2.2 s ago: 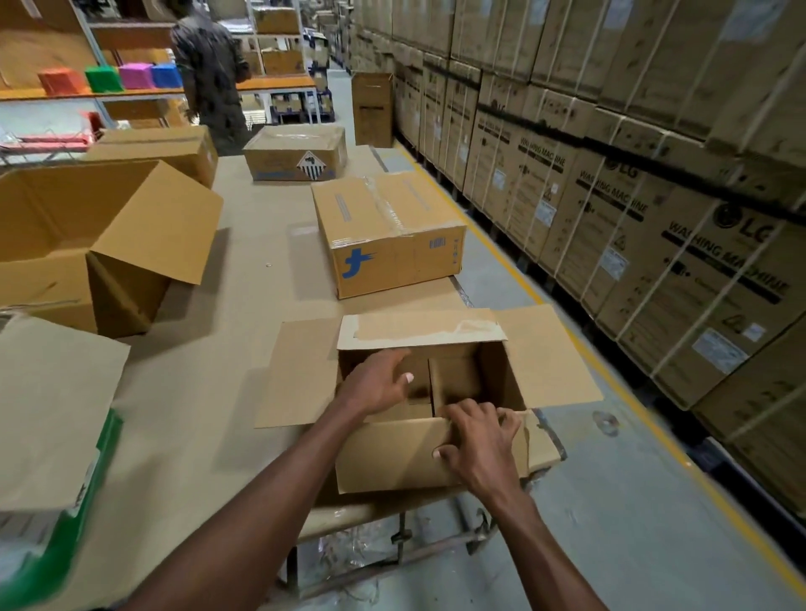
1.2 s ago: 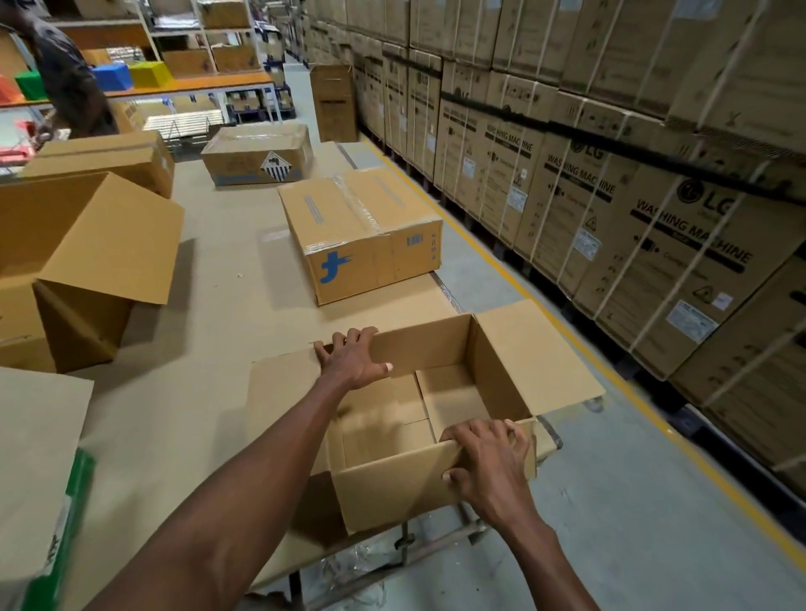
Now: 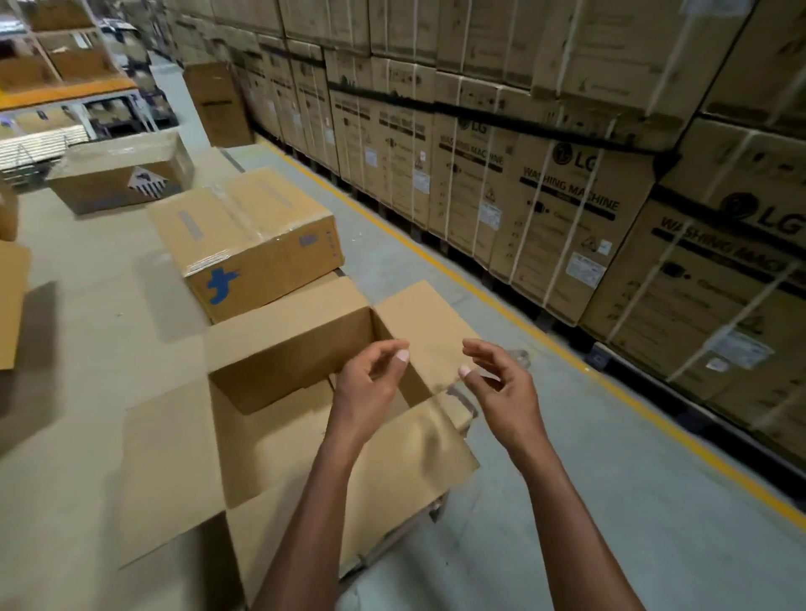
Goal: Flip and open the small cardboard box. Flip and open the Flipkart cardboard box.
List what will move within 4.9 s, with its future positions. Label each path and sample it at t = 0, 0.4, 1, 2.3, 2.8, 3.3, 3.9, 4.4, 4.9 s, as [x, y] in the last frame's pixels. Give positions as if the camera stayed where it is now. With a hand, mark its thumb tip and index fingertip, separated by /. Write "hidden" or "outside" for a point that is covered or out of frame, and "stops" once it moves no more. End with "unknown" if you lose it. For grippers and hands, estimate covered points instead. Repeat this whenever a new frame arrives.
Flipkart cardboard box: [247, 242] [247, 242] [247, 242] [247, 242] [257, 233] [248, 242] [208, 218] [215, 189] [214, 179]
left hand: [403, 352]/[409, 343] [544, 325]/[545, 326] [511, 237]/[502, 238] [319, 197]/[308, 198] [288, 216]/[265, 232] [258, 219]/[241, 240] [257, 203]/[237, 202] [244, 152]/[227, 190] [231, 137]/[230, 156]
right hand: [461, 370]/[463, 344] [574, 351]/[572, 334] [517, 258]/[510, 253] [331, 180]/[326, 176] [256, 180]/[244, 179] [234, 177]/[224, 188] [226, 162]/[202, 152] [226, 109]/[212, 137] [199, 96]/[193, 108]

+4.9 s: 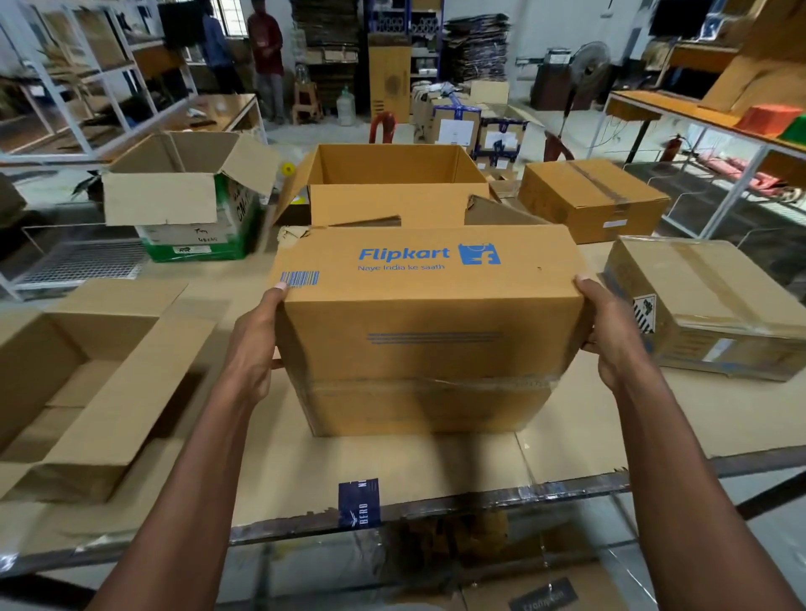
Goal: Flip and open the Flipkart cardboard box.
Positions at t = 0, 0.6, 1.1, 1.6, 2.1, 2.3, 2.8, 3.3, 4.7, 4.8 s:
Flipkart cardboard box: [431, 328] [441, 375] [440, 379] [447, 380] [434, 382] [431, 388] [427, 382] [436, 386] [433, 386] [439, 399]
left hand: [282, 281]/[300, 297] [325, 457]/[325, 428] [347, 446]/[306, 401] [361, 436]/[317, 393] [257, 419]/[250, 423] [272, 444]/[198, 436] [342, 421]/[328, 398] [341, 409]/[338, 396] [323, 388]/[320, 432] [338, 429]/[334, 456]
right hand: [580, 275]/[573, 278] [556, 454]/[564, 424] [564, 472]/[601, 448] [470, 437]/[479, 408] [436, 430]/[440, 404] [425, 433]/[425, 409] [453, 377]/[467, 352] [538, 408]/[565, 391] [650, 389]/[628, 395] [621, 412]/[602, 406]

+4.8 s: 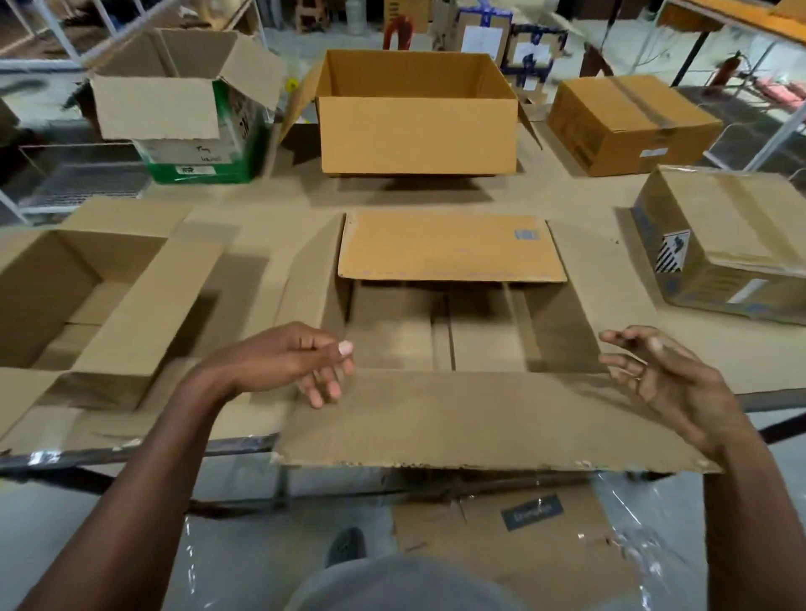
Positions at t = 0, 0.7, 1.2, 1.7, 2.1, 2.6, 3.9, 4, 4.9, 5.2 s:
Flipkart cardboard box: [453, 328] [455, 332] [452, 343] [455, 334] [457, 345] [452, 341] [432, 330] [430, 328] [408, 324] [408, 324]
left hand: [355, 347]/[349, 374] [410, 357]/[399, 374] [417, 320]/[406, 304] [401, 227]/[389, 175] [382, 238]/[374, 201] [377, 249]/[367, 226] [371, 381]/[369, 356] [406, 388]/[409, 364] outside outside
right hand: [644, 343]/[625, 337] [453, 406]/[455, 368] [430, 407]/[445, 366] [434, 396]/[444, 371] [438, 391]/[446, 375] [442, 385]/[446, 370] [592, 396]/[602, 377] [600, 409]/[609, 387] outside outside

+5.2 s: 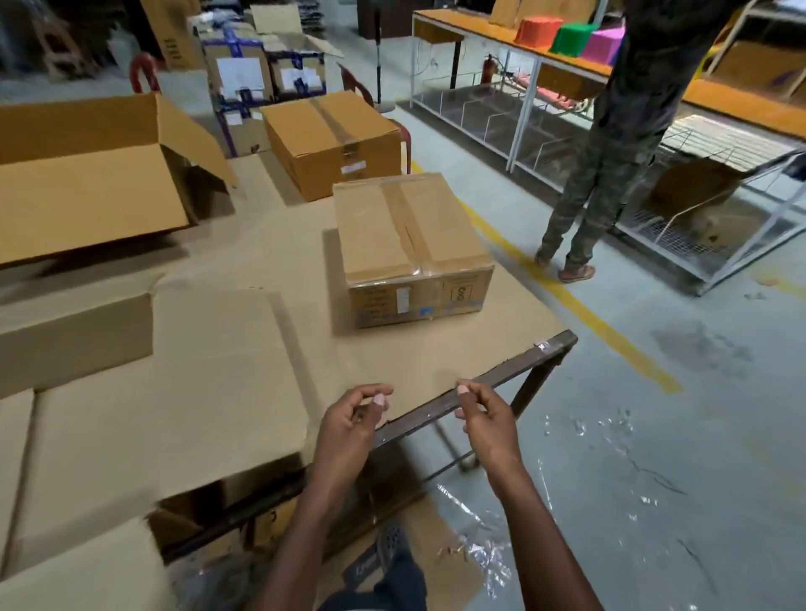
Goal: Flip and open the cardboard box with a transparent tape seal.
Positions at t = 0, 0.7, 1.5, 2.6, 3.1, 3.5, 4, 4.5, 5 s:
brown box with transparent tape: [411, 248] [408, 248] [416, 277] [412, 218] [424, 204] [421, 191] [433, 255] [437, 271] [425, 278]
left hand: [382, 396]/[392, 390] [362, 267]/[342, 267] [373, 283]/[358, 304] [370, 279]/[357, 261] [340, 120]/[349, 134] [355, 151]/[352, 136] [391, 308]/[369, 270] [435, 320]/[381, 300] [373, 322]/[372, 324]
right hand: [460, 389]/[456, 385] [467, 258]/[483, 246] [492, 256]/[498, 273] [495, 250]/[497, 223] [530, 102]/[499, 123] [515, 120]/[503, 125] [525, 275]/[524, 243] [519, 297]/[521, 257] [515, 292]/[521, 257]

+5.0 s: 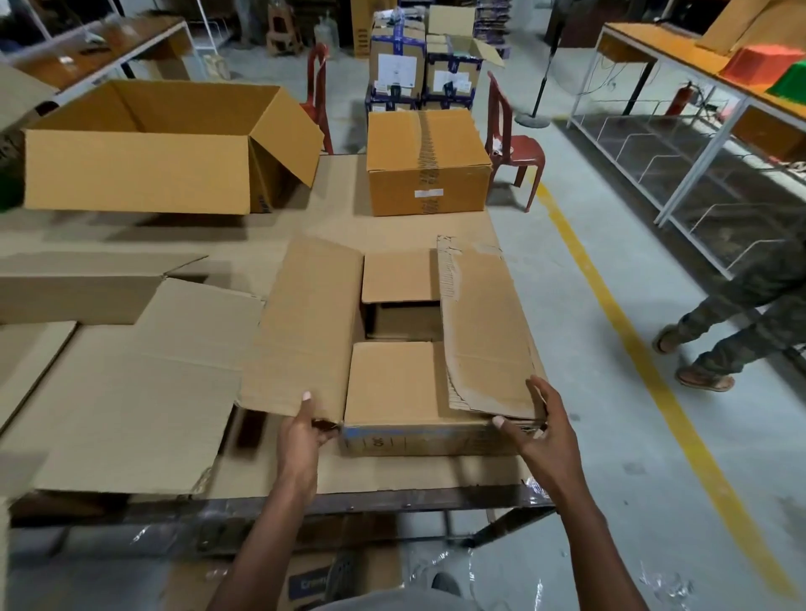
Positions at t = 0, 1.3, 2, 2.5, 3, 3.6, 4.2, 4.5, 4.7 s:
brown box with transparent tape: [422, 350] [440, 352] [434, 349] [433, 381] [436, 367] [439, 364] [439, 374] stops
left hand: [311, 392]/[318, 389] [369, 357]/[361, 328] [402, 334]/[418, 359] [401, 430]/[405, 414] [424, 366]/[421, 336] [398, 256]/[386, 214] [395, 273]/[384, 246] [399, 274]/[386, 252] [411, 276]/[398, 264]
right hand: [497, 421]/[529, 378] [585, 410]/[638, 429] [609, 350]/[600, 337] [452, 467]/[445, 422] [451, 444]/[448, 419] [447, 451]/[446, 421] [445, 458]/[442, 420] [443, 451]/[444, 412] [443, 457]/[443, 410]

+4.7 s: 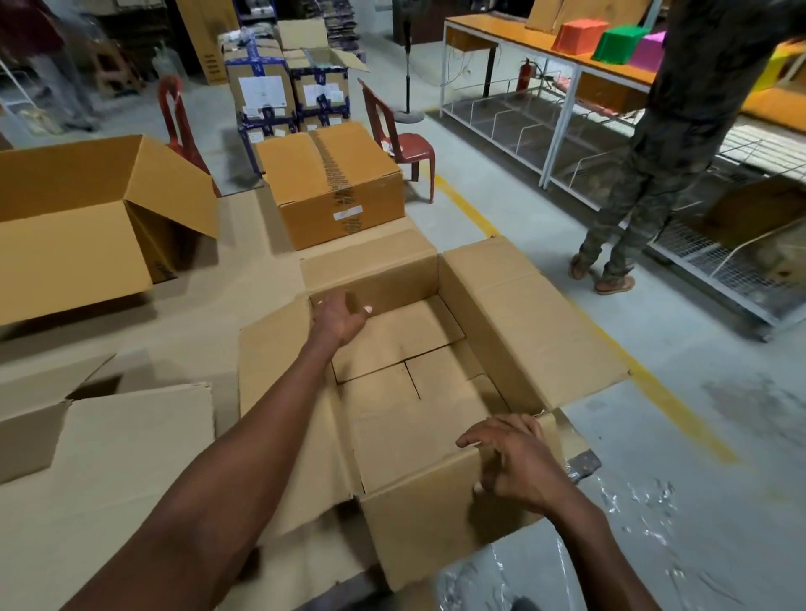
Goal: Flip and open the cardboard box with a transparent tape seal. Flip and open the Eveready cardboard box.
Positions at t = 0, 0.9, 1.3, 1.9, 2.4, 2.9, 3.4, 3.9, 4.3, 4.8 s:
brown box with transparent tape: [422, 391] [375, 388] stops
orange Eveready cardboard box: [330, 183] [330, 183] [330, 183] [330, 183] [330, 183] [330, 183] [331, 181] [332, 182] [299, 146] [315, 121]
left hand: [371, 307]/[351, 297] [649, 315]/[656, 318] [585, 246]/[586, 246] [513, 177]/[512, 176] [461, 157]/[462, 155] [374, 155]/[366, 157] [351, 171]/[338, 181] [356, 165]/[352, 179] [362, 158]/[348, 149] [359, 94]/[342, 118]
right hand: [473, 487]/[455, 437] [687, 316]/[683, 302] [604, 250]/[601, 243] [510, 188]/[506, 187] [459, 149]/[457, 148] [383, 122]/[381, 121] [322, 128]/[309, 129] [322, 130]/[310, 136] [317, 111]/[297, 97] [313, 62]/[298, 82]

